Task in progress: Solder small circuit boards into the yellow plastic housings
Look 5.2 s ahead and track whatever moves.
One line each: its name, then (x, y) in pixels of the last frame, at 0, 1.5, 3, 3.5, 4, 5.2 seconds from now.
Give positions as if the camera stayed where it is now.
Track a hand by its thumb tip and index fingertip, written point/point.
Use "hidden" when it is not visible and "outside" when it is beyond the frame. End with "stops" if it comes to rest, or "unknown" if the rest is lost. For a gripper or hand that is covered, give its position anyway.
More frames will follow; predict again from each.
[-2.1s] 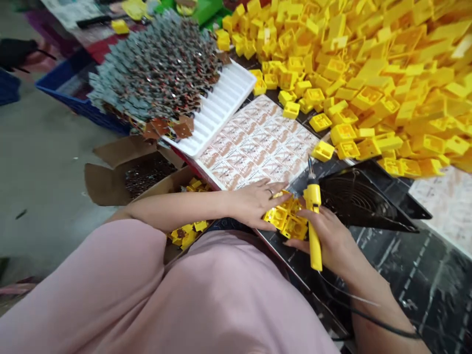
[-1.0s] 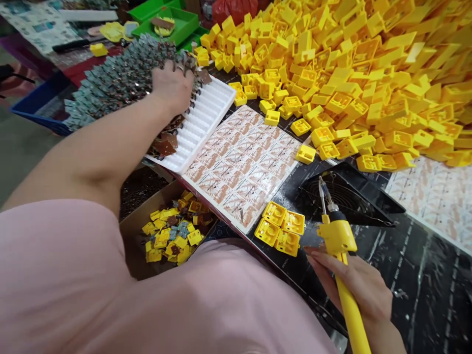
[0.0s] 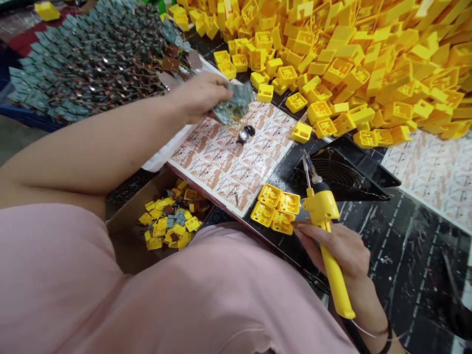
yellow soldering gun: (326, 226) (402, 264) (328, 268) (335, 262) (327, 259) (316, 257)
bunch of wired circuit boards: (236, 106) (241, 135) stops
left hand: (229, 97)/(235, 98) (248, 190)/(248, 181) (252, 200)/(248, 203) (251, 200)/(248, 200) (256, 195)/(253, 201) (255, 199)/(253, 202)
right hand: (300, 223)/(299, 228) outside/(419, 244) (316, 261)/(318, 268) (312, 247)/(344, 240) (309, 248)/(323, 247) (304, 245)/(309, 253)

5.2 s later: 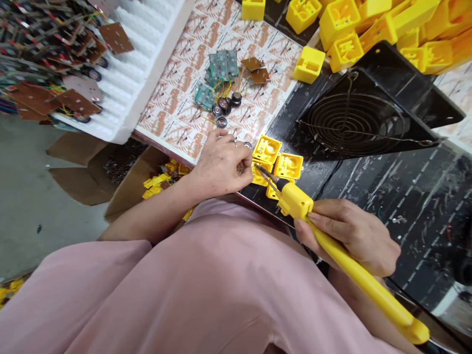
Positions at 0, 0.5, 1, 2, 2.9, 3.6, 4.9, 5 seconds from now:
yellow soldering gun: (316, 226) (325, 233) (341, 207) (290, 127) (387, 228) (358, 225) (344, 218) (343, 217)
left hand: (246, 165)/(245, 169) (247, 166)/(245, 170) (247, 168)/(246, 171) outside (241, 136)/(240, 139) (254, 146)/(255, 153) (233, 102)/(235, 109) (228, 104)/(230, 111)
right hand: (302, 213)/(307, 223) (309, 218)/(317, 226) (310, 204)/(325, 186) (271, 149)/(261, 139) (366, 210)/(411, 179) (330, 207)/(364, 190) (321, 198)/(354, 180) (320, 198)/(352, 180)

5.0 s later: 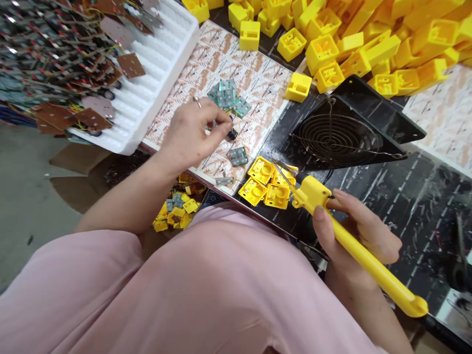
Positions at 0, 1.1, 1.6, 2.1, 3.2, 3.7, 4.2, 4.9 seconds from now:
yellow soldering gun: (332, 222) (318, 231) (324, 237) hidden (276, 156) hidden hidden (331, 233)
bunch of wired circuit boards: (224, 101) (224, 101) (224, 101) (224, 98) (202, 80) stops
small green circuit board: (237, 156) (237, 156) (237, 156) (237, 156) (237, 156) (241, 156) (243, 165) hidden
left hand: (227, 121)/(229, 126) (251, 163)/(243, 168) (250, 164)/(241, 168) (243, 135)/(244, 138) (222, 123)/(227, 119) (248, 151)/(248, 155) (247, 167)/(243, 171) (249, 166)/(243, 170)
right hand: (312, 205)/(336, 188) (299, 219)/(310, 225) (302, 224)/(309, 232) unknown

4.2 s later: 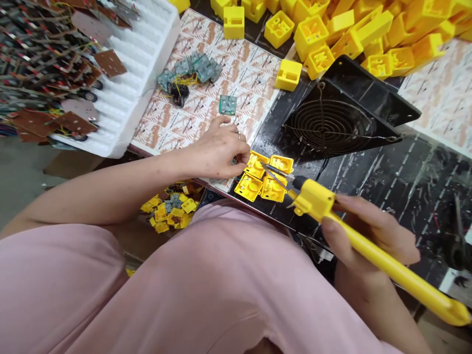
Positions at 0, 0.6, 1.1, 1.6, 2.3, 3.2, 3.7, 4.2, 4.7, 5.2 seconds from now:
yellow soldering gun: hidden (327, 223) (316, 220) (327, 196) (303, 171) (344, 205) (387, 235) (360, 225) (332, 211) (334, 221)
small green circuit board: (236, 160) hidden hidden (237, 161) (223, 165) (223, 165) hidden hidden hidden hidden
small green circuit board: (228, 104) (228, 104) (228, 104) (228, 104) (228, 104) (228, 104) (243, 167) hidden hidden hidden
yellow plastic housing: (280, 165) (280, 165) (280, 165) (280, 165) (278, 168) (271, 162) stops
yellow plastic housing: (274, 188) (274, 188) (274, 188) (274, 188) (272, 189) (264, 183) stops
left hand: (241, 162)/(237, 167) (243, 161)/(237, 166) (241, 161)/(237, 165) (247, 165)/(252, 156) (215, 103)/(224, 90) (233, 136)/(242, 134) (257, 153)/(256, 156) (255, 157)/(252, 162) (258, 151)/(255, 155) (256, 159)/(250, 163)

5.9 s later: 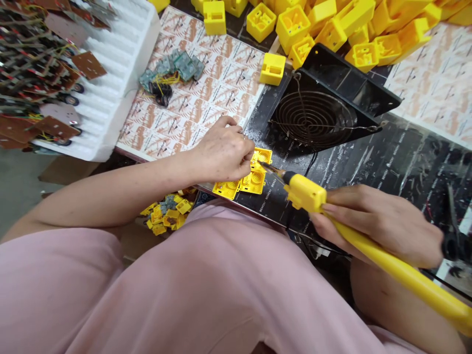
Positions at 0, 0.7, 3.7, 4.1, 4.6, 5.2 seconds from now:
yellow soldering gun: (332, 218) (341, 214) (335, 215) (318, 211) (333, 213) (336, 212)
left hand: (245, 158)/(241, 162) (248, 157)/(242, 161) (246, 150)/(249, 153) (249, 150)/(247, 154) (250, 151)/(247, 153) (243, 136)/(245, 138)
right hand: (311, 215)/(317, 217) (313, 205)/(332, 200) (313, 204)/(339, 187) (299, 202)/(307, 204) (309, 204)/(312, 210) (314, 201)/(358, 185)

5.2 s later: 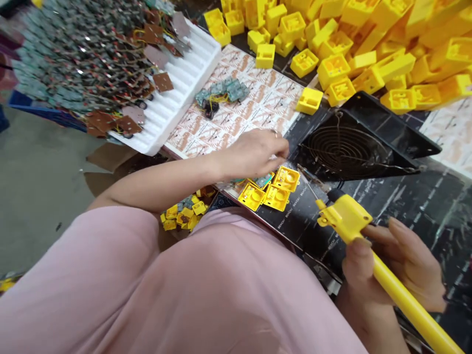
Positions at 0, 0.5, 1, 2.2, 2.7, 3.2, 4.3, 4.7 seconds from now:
yellow soldering gun: (361, 243) (360, 247) (352, 231) (388, 294) (432, 310) (335, 263) (305, 218) (295, 203)
left hand: (273, 154)/(272, 156) (222, 52)/(214, 68) (276, 168)/(266, 169) (289, 205)/(281, 197) (261, 186)/(259, 186) (265, 183)/(261, 184) (269, 190)/(269, 184) (266, 183)/(270, 180)
right hand: (337, 228)/(388, 220) (339, 230)/(381, 224) (294, 222)/(308, 211) (332, 268)/(347, 264) (461, 322)/(434, 272) (316, 245)/(327, 257) unknown

